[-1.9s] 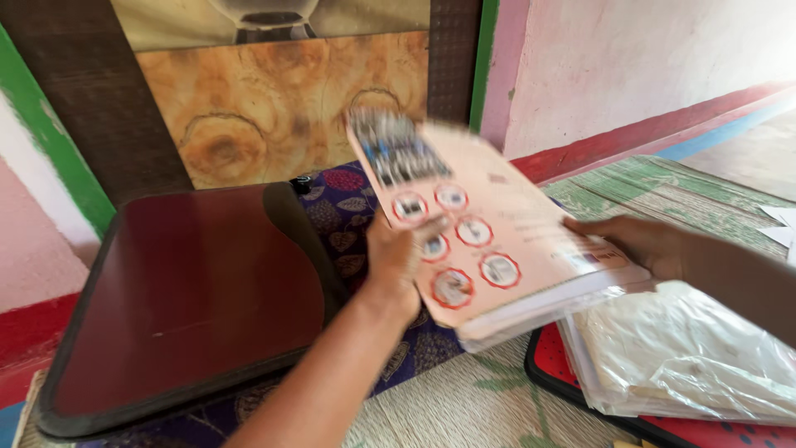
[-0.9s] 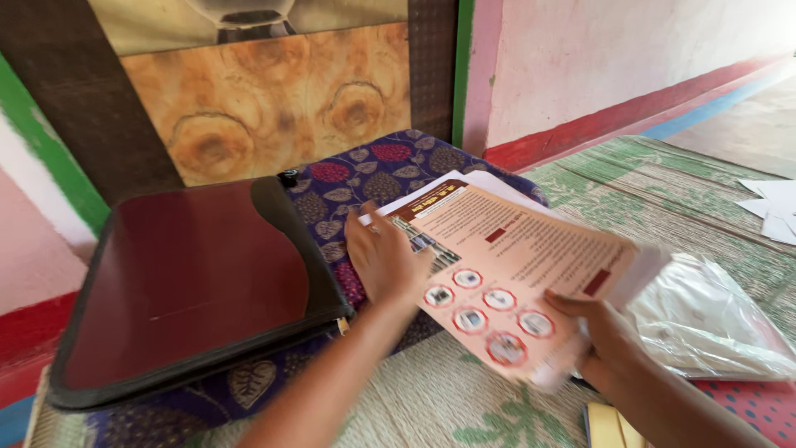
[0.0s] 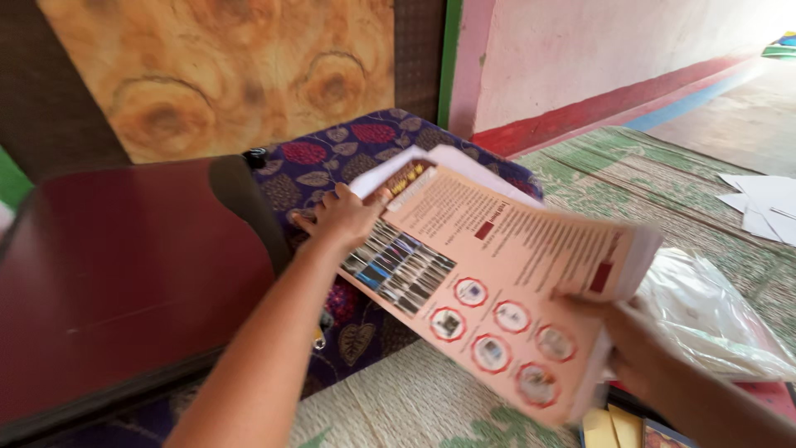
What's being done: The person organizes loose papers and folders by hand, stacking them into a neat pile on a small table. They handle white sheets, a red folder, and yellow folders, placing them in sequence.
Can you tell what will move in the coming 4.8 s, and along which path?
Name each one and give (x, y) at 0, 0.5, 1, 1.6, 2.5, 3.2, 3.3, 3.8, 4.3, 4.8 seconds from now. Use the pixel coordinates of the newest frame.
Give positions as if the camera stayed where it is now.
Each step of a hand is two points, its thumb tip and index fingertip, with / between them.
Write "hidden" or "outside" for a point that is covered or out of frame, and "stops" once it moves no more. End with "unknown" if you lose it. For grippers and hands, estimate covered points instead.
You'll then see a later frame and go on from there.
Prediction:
stack of papers with peach printed cover: (491, 274) (422, 167) (375, 192) (378, 191) (393, 211) stops
left hand: (385, 194)/(339, 189) (331, 145)/(274, 144) (387, 256)/(326, 218) (395, 275)/(373, 214) outside/(581, 374) outside outside (619, 444)/(597, 441) outside outside
right hand: (563, 288)/(565, 282) (467, 199)/(476, 199) (411, 218)/(416, 228) (408, 274)/(407, 211) outside outside outside outside/(630, 436) outside outside/(660, 424)

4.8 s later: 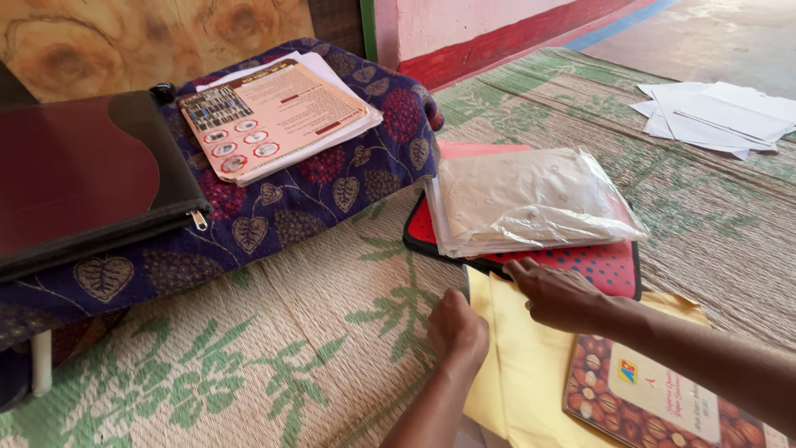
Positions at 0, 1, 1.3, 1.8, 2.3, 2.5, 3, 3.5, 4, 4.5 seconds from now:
yellow envelope folder: (495, 367) (458, 331) (408, 286) (368, 179) (403, 103) (377, 113) (311, 67) (207, 36) (219, 30) (234, 90)
left hand: (471, 312)/(462, 307) (442, 284)/(437, 271) (365, 201)/(361, 176) (281, 112)/(264, 66) (366, 166)/(342, 162) (381, 209)/(383, 205) (320, 179)/(315, 155) (205, 65)/(197, 60) (143, 118)/(122, 97) (215, 191)/(166, 111)
right hand: (534, 304)/(510, 269) (482, 242)/(472, 227) (463, 209)/(462, 183) (485, 201)/(478, 197) (502, 167)/(500, 162) (479, 174)/(477, 165) (477, 116)/(457, 129) (342, 101)/(346, 100) (328, 62)/(335, 62) (327, 101)/(332, 101)

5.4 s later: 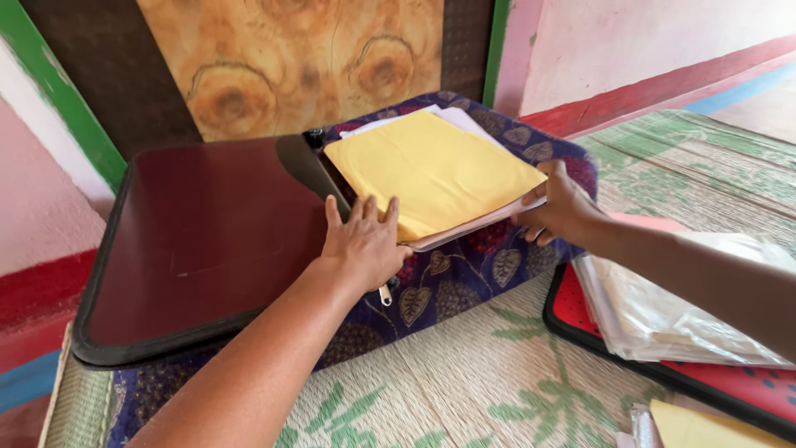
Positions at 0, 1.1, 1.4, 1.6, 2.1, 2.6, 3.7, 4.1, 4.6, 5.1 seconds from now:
yellow envelope folder: (432, 172) (533, 224) stops
yellow envelope folder: (709, 429) (709, 429) outside outside (721, 402) (640, 260) (596, 236) (575, 219) (522, 92) (445, 143)
left hand: (407, 245)/(392, 194) outside/(668, 435) outside outside (662, 343)/(658, 327) (576, 274)/(570, 246) (630, 287)/(604, 262) (582, 246)/(572, 238) (455, 102)/(438, 109) (379, 166)/(378, 174)
right hand: (518, 214)/(543, 167) outside (745, 425)/(748, 420) (745, 401)/(733, 393) (704, 312)/(733, 246) (766, 299)/(748, 316) (734, 296)/(710, 284) (721, 274)/(705, 277) (611, 152)/(609, 144) (496, 165)/(496, 164)

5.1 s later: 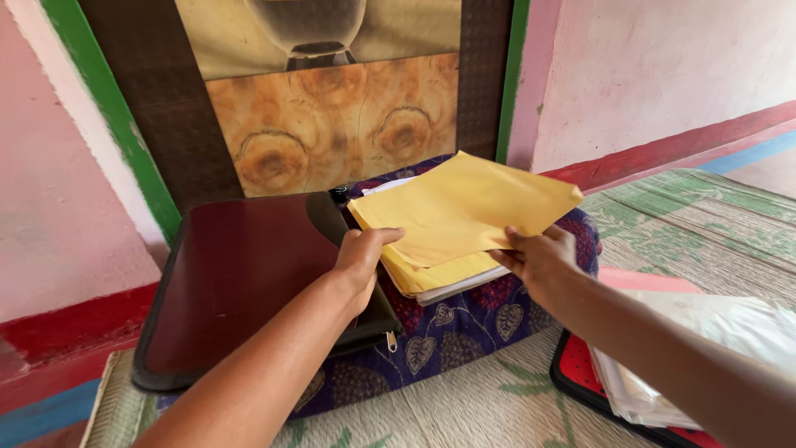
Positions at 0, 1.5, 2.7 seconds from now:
yellow envelope folder: (460, 208) (458, 239) (458, 239)
left hand: (400, 230)/(398, 235) outside outside
right hand: (507, 229)/(508, 227) outside outside

